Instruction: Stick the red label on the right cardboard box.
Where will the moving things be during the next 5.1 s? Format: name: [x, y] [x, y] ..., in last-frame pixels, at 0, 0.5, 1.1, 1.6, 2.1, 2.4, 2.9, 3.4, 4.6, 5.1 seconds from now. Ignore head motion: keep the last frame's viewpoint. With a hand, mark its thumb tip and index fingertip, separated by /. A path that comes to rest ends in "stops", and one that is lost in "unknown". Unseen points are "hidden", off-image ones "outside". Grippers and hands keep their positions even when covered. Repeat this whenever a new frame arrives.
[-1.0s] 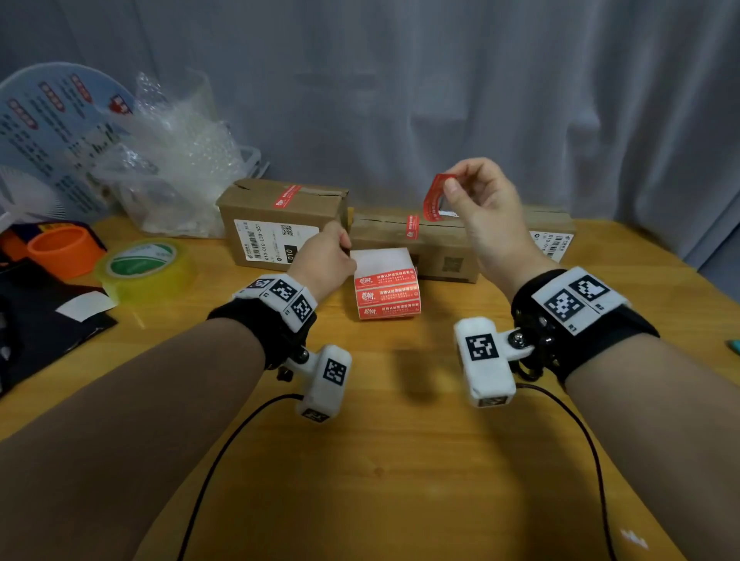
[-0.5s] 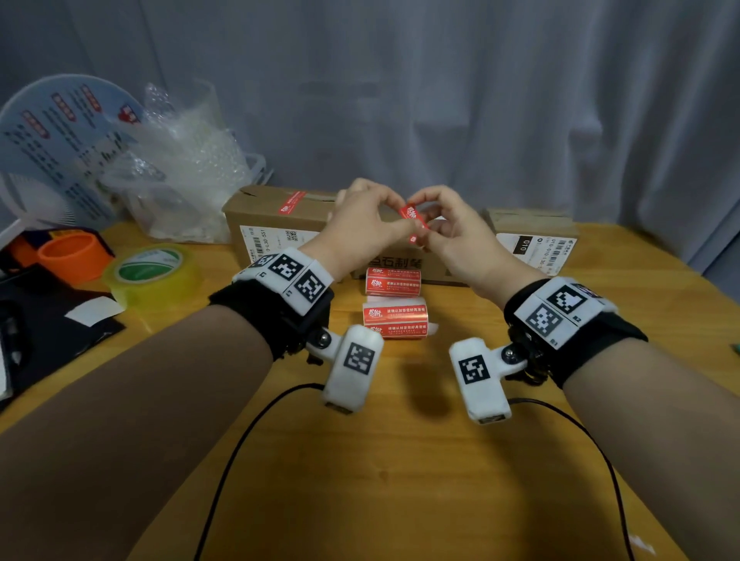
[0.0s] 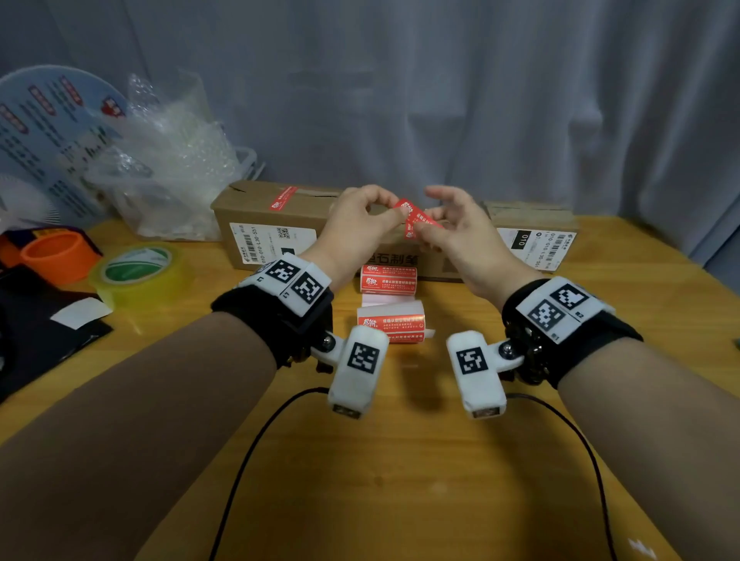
single red label: [414, 215] [461, 198] [540, 184] [543, 203] [550, 224] [550, 224] [539, 229] [536, 230] [527, 224] [524, 233]
left hand: [411, 205]/[406, 207] [430, 203]/[432, 199] [521, 235]/[496, 184] [518, 236]/[504, 209] [514, 255]/[525, 222] [514, 257]/[524, 223] [513, 259]/[524, 225] [514, 258]/[525, 223] [512, 253]/[515, 226] [510, 251]/[512, 225]
right hand: [412, 224]/[421, 190] [470, 194]/[472, 197] [544, 183]/[553, 178] [545, 201]/[554, 191] [546, 223]/[549, 214] [543, 221]/[545, 213] [535, 220]/[532, 209] [525, 228]/[529, 213] [535, 244]/[519, 224] [514, 257]/[510, 214]

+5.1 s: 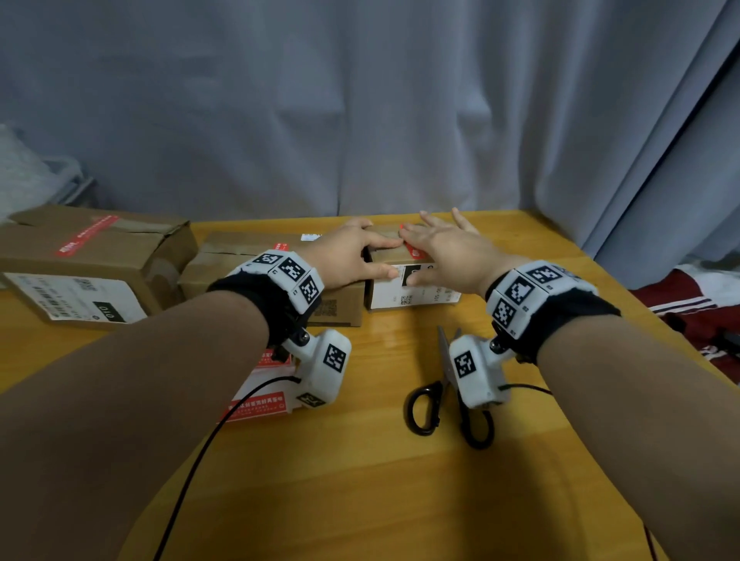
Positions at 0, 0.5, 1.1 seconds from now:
single red label: [413, 249] [408, 233] [408, 233]
left hand: [397, 273]/[401, 240] [401, 268]/[404, 237] [314, 290]/[310, 248]
right hand: [405, 277]/[400, 226] [417, 262]/[403, 240] [410, 276]/[401, 234]

